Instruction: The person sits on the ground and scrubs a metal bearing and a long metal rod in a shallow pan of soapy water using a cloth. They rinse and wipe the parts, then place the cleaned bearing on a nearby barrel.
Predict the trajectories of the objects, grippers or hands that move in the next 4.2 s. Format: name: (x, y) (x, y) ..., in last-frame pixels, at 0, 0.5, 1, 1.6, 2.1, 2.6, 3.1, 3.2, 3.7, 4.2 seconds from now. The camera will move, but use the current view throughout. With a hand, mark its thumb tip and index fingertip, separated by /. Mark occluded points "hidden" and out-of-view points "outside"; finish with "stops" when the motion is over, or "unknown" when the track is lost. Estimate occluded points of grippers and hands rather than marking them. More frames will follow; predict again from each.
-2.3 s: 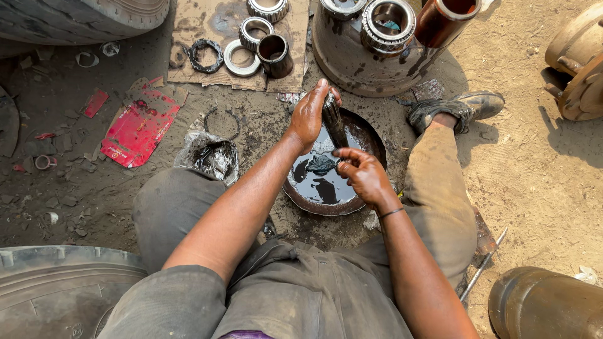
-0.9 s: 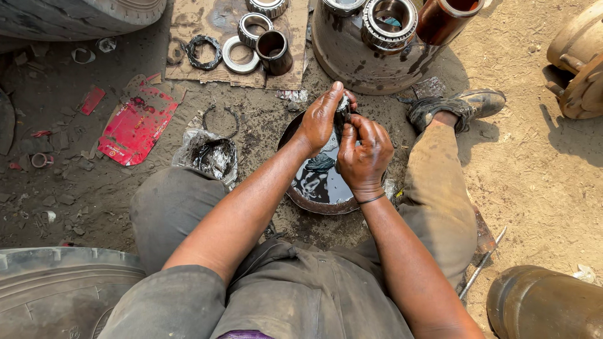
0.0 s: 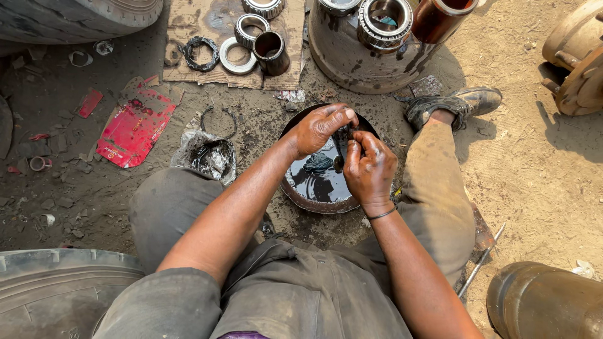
long splined metal rod: (341, 141) (342, 160) (326, 139) (320, 135) (319, 134) (316, 132) (316, 133) (315, 131) (321, 135) (322, 135)
small gray abrasive scrap: hidden (351, 157) hidden hidden hidden hidden hidden hidden (327, 111) (332, 128)
left hand: (348, 114)/(352, 127) (348, 111)/(344, 124) (312, 103)/(323, 119) (300, 101)/(315, 117) (305, 101)/(318, 116) (304, 100)/(318, 116) (303, 102)/(317, 117) (303, 102)/(317, 116) (301, 100)/(317, 117) (311, 102)/(327, 118)
right hand: (355, 141)/(355, 137) (354, 161)/(351, 162) (340, 142)/(341, 137) (337, 142)/(335, 145) (334, 132)/(332, 129) (327, 127)/(326, 123) (328, 126)/(327, 124) (329, 124)/(327, 121) (333, 117)/(328, 113) (335, 132)/(333, 130)

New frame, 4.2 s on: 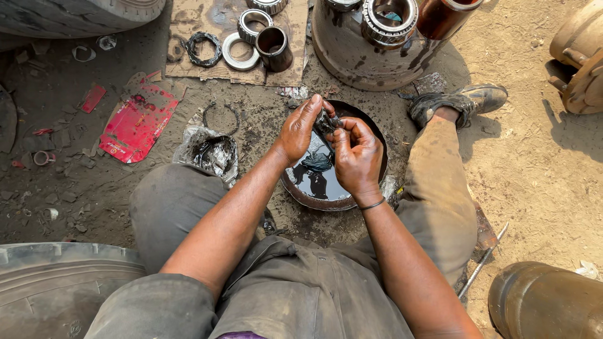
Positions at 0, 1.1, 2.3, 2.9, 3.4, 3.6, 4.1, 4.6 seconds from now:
long splined metal rod: (325, 130) (326, 131) (333, 137) (339, 146) (337, 135) (337, 132) (336, 125) (329, 123)
small gray abrasive scrap: (335, 123) (333, 127) (349, 140) (352, 142) hidden hidden hidden hidden
left hand: (314, 95)/(331, 113) (317, 97)/(331, 115) (330, 102)/(340, 115) (350, 107)/(350, 128) (338, 90)/(342, 112) (340, 90)/(343, 112) (342, 85)/(345, 107) (332, 80)/(338, 101)
right hand: (338, 127)/(336, 125) (337, 130)/(333, 130) (355, 143)/(354, 141) (355, 156)/(350, 146) (355, 152)/(347, 139) (354, 141)/(351, 134) (348, 123)/(349, 119) (339, 133)/(338, 132)

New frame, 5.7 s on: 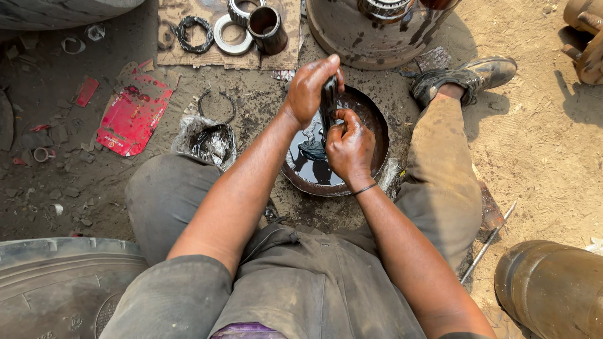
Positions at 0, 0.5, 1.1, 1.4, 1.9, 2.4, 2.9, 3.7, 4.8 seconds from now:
long splined metal rod: (329, 105) (297, 79) (289, 57) (294, 60) (300, 47) (309, 59) (308, 69) (303, 75) (317, 82)
dark wet cloth: (313, 151) (313, 151) (316, 151) (323, 149) outside (320, 18) (334, 61) (333, 57) (342, 144)
left hand: (332, 59)/(340, 82) (267, 10)/(275, 25) outside/(264, 6) outside/(271, 9) (292, 16)/(308, 16) (309, 29)/(328, 28) (300, 31)/(325, 23) (300, 40)/(317, 20) (298, 57)/(308, 41)
right hand: (339, 127)/(337, 118) (350, 173)/(357, 172) (327, 175)/(314, 167) (324, 174)/(329, 169) (290, 29)/(310, 21) (322, 35)/(326, 41) (329, 67)/(326, 75) (319, 70)/(318, 68) (342, 155)/(342, 158)

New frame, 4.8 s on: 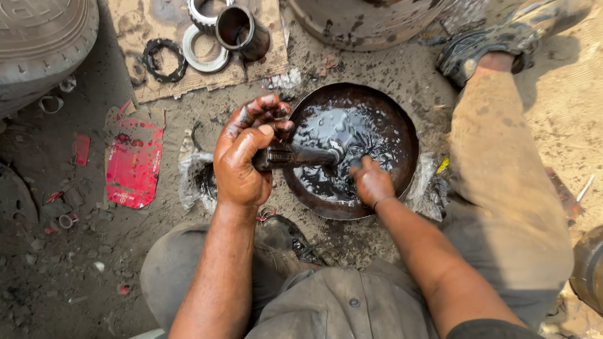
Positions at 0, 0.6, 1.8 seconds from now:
long splined metal rod: (297, 156) (302, 186) (319, 193)
dark wet cloth: (354, 167) (348, 173) (325, 166)
left hand: (262, 134)/(271, 101) (288, 157)/(314, 135) (290, 178)/(295, 141)
right hand: (358, 166)/(359, 165) (366, 158)/(351, 147) (343, 166)/(337, 152)

